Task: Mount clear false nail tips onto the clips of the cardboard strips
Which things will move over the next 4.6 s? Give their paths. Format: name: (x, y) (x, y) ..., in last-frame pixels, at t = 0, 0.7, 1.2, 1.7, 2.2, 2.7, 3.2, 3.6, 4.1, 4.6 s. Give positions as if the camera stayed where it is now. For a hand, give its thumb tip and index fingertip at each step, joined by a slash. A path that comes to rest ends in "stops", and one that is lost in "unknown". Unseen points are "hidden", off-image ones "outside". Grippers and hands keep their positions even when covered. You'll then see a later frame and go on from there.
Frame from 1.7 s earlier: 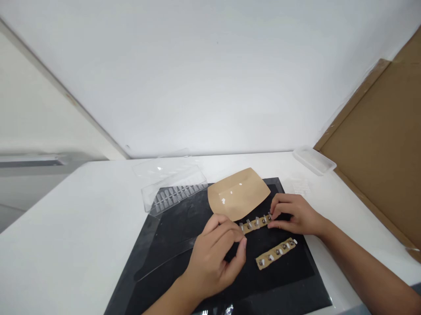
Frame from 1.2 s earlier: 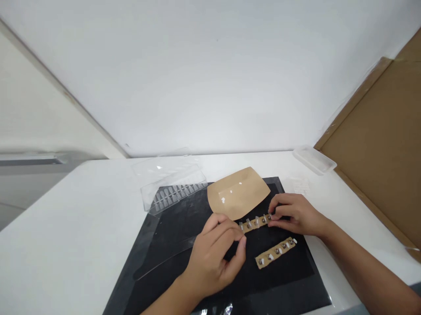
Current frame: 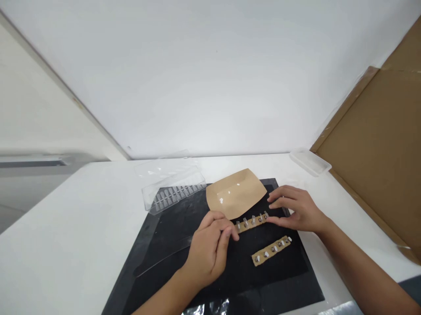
left hand: (227, 227)/(237, 237) (223, 237)/(230, 250) (218, 238)/(225, 248) (219, 231)/(226, 237) (230, 225)/(233, 227) (246, 230)/(241, 223) (247, 227)/(243, 223) stops
right hand: (270, 219)/(273, 212) (289, 190)/(277, 190) (294, 197)/(289, 200) (290, 198)/(284, 203) (289, 201)/(283, 206) (263, 216)/(255, 213) (255, 222)/(247, 216) stops

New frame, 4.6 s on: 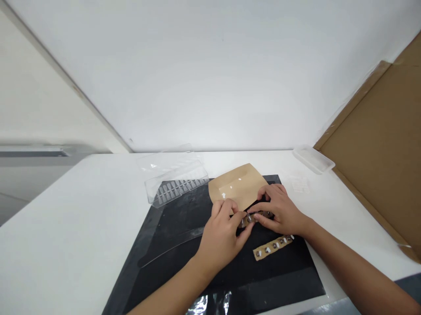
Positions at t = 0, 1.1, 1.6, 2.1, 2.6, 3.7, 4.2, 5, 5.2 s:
left hand: (249, 220)/(246, 218) (249, 223)/(247, 219) (249, 227)/(250, 224) (251, 229)/(253, 229) (252, 232)/(254, 234) stops
right hand: (255, 216)/(251, 212) (254, 220)/(251, 215) (257, 225)/(255, 223) (256, 228)/(255, 226) (259, 230)/(257, 232) (261, 228)/(260, 232) (261, 225)/(259, 227) (261, 194)/(257, 194) (263, 194)/(257, 194)

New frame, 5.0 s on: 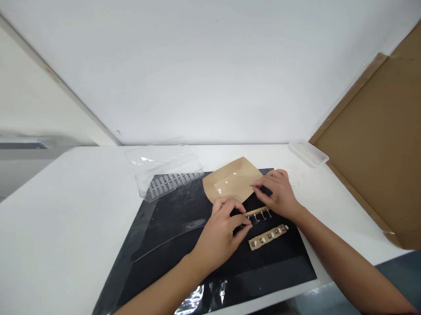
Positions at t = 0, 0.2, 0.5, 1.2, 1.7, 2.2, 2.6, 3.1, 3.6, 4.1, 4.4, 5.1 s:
left hand: (249, 222)/(251, 225) (248, 222)/(250, 226) (246, 218)/(249, 223) (234, 217)/(240, 222) (242, 222)/(242, 223) (246, 226)/(242, 220) (241, 220)/(240, 207) (239, 219)/(238, 213) (238, 217)/(238, 214) (238, 216)/(238, 213) (238, 217)/(238, 213) (246, 228)/(247, 225)
right hand: (256, 187)/(252, 187) (258, 187)/(252, 187) (263, 192)/(258, 195) (258, 198)/(256, 200) (261, 205)/(265, 215) (263, 202)/(261, 212) (261, 203)/(256, 204) (252, 216)/(253, 204) (253, 215)/(250, 204) (246, 216)/(244, 204) (246, 216)/(244, 205) (253, 205)/(251, 201)

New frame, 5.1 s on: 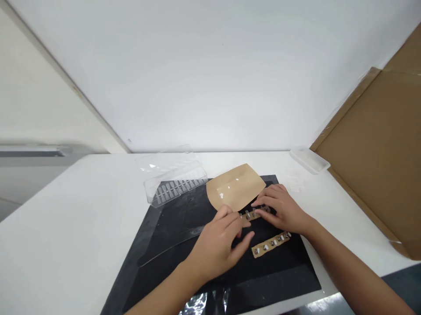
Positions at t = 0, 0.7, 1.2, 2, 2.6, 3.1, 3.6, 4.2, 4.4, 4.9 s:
left hand: (250, 234)/(250, 231) (258, 256)/(257, 253) (257, 254)/(254, 253) (255, 249)/(252, 253) (254, 251)/(253, 252) (255, 251)/(253, 253) (255, 250)/(253, 252) (255, 250)/(253, 252) (255, 250)/(253, 253) (252, 246)/(250, 253)
right hand: (257, 212)/(254, 207) (262, 206)/(260, 207) (264, 204)/(261, 205) (274, 196)/(267, 200) (268, 213)/(264, 209) (272, 201)/(268, 202) (268, 206)/(263, 207) (265, 220)/(252, 216) (263, 229)/(250, 219) (269, 229)/(262, 226)

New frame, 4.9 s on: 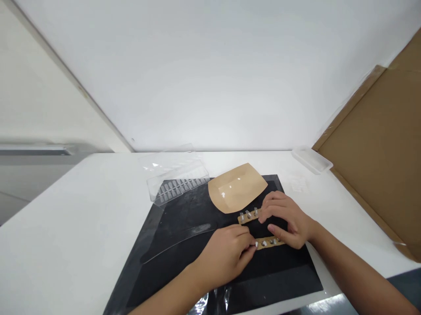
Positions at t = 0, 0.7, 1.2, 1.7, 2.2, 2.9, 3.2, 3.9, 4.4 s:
cardboard strip with white-topped clips: (272, 242) (269, 241) (262, 243) stops
small metal clip with white top: (257, 245) (256, 243) (257, 234) (259, 231) (260, 232) (260, 227) stops
left hand: (254, 245)/(251, 252) (254, 240)/(251, 249) (257, 235)/(258, 236) (254, 232)/(257, 225) (255, 235)/(259, 235) (250, 229)/(257, 225) (249, 229)/(256, 229) (251, 232)/(253, 234) (252, 233)/(256, 232)
right hand: (270, 229)/(264, 226) (261, 248)/(259, 239) (257, 243)/(257, 238) (261, 238)/(266, 243) (263, 236)/(264, 242) (261, 233)/(268, 238) (259, 236)/(267, 243) (259, 236)/(261, 249) (261, 231)/(264, 243)

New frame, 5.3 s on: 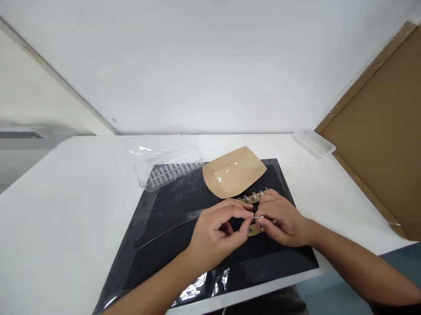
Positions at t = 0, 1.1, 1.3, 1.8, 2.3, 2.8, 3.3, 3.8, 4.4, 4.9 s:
left hand: (249, 220)/(255, 219) (249, 225)/(255, 227) (250, 226)/(255, 228) (250, 225)/(254, 223) (250, 223)/(254, 215) stops
right hand: (259, 222)/(261, 229) (259, 225)/(261, 237) (259, 225)/(262, 238) (260, 223)/(259, 232) (256, 218)/(252, 218) (255, 226)/(257, 223) (253, 226)/(257, 221) (254, 225)/(259, 223) (254, 225)/(258, 230) (253, 231)/(258, 233)

